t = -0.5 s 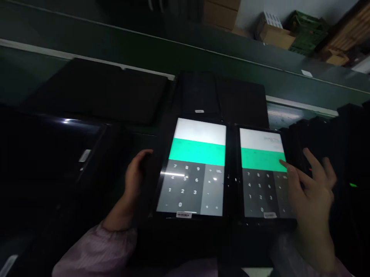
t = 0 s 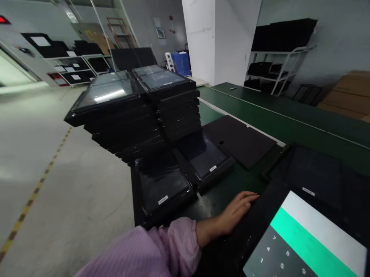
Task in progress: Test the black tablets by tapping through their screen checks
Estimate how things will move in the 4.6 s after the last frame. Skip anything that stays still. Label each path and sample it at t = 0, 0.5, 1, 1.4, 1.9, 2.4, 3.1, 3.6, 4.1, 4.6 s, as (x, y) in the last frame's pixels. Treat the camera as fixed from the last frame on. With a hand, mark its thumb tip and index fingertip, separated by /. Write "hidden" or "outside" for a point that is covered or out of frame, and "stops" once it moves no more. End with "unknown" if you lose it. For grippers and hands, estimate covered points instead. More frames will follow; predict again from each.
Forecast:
left hand: (251, 203)/(261, 198) (248, 203)/(257, 196) (242, 196)/(252, 199) (249, 218)/(265, 215) (258, 237)/(281, 237) (256, 238)/(281, 231) (256, 236)/(277, 225) (255, 215)/(270, 207) (274, 194)/(273, 181) (283, 194)/(276, 177)

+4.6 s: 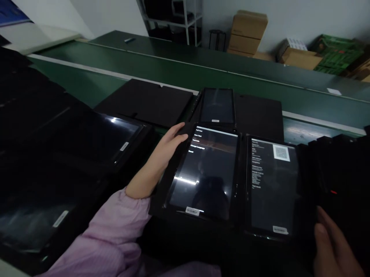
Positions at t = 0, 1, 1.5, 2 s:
left hand: (188, 134)/(186, 124) (183, 151)/(179, 136) unknown

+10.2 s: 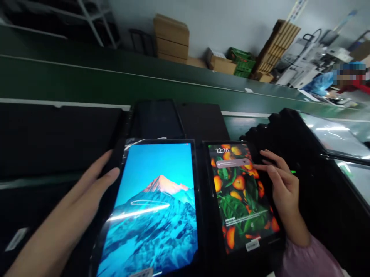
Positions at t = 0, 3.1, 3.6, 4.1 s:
black tray holding two tablets: (203, 202) (226, 189) stops
left hand: (114, 160)/(103, 155) (152, 247)/(131, 189) (153, 240)/(128, 187) (117, 192)/(123, 178)

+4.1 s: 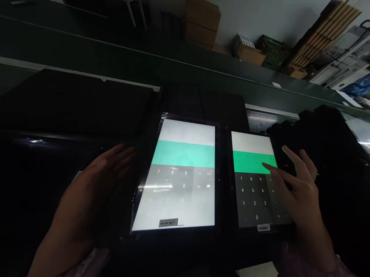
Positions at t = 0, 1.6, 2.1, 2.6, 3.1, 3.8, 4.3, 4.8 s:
left hand: (120, 157)/(128, 146) (111, 166)/(117, 156) (116, 160)/(124, 153) (114, 180)/(136, 157) (78, 189)/(128, 169) (135, 199)/(145, 176) (144, 204)/(159, 178) (137, 206)/(152, 176)
right hand: (273, 172)/(264, 166) (282, 173)/(271, 171) (281, 170)/(272, 167) (243, 196)/(229, 180) (211, 173)/(203, 162) (194, 192)/(179, 177) (220, 173)/(213, 162) (220, 171)/(212, 159)

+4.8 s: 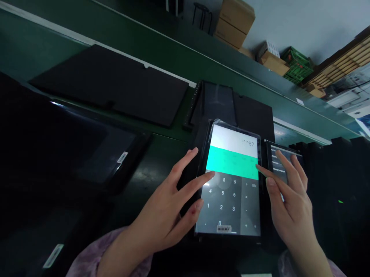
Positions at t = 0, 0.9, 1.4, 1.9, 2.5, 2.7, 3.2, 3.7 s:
left hand: (195, 197)/(214, 173) (186, 176)/(191, 151) (206, 142)/(203, 128) (210, 136)/(196, 116) (204, 152)/(192, 132) (206, 152)/(193, 131) (213, 133)/(193, 109) (213, 131)/(206, 116)
right hand: (267, 180)/(255, 167) (291, 181)/(274, 167) (314, 194)/(309, 177) (330, 225)/(336, 208) (294, 225)/(280, 212) (324, 226)/(310, 215) (324, 198)/(306, 182) (313, 176)/(299, 160)

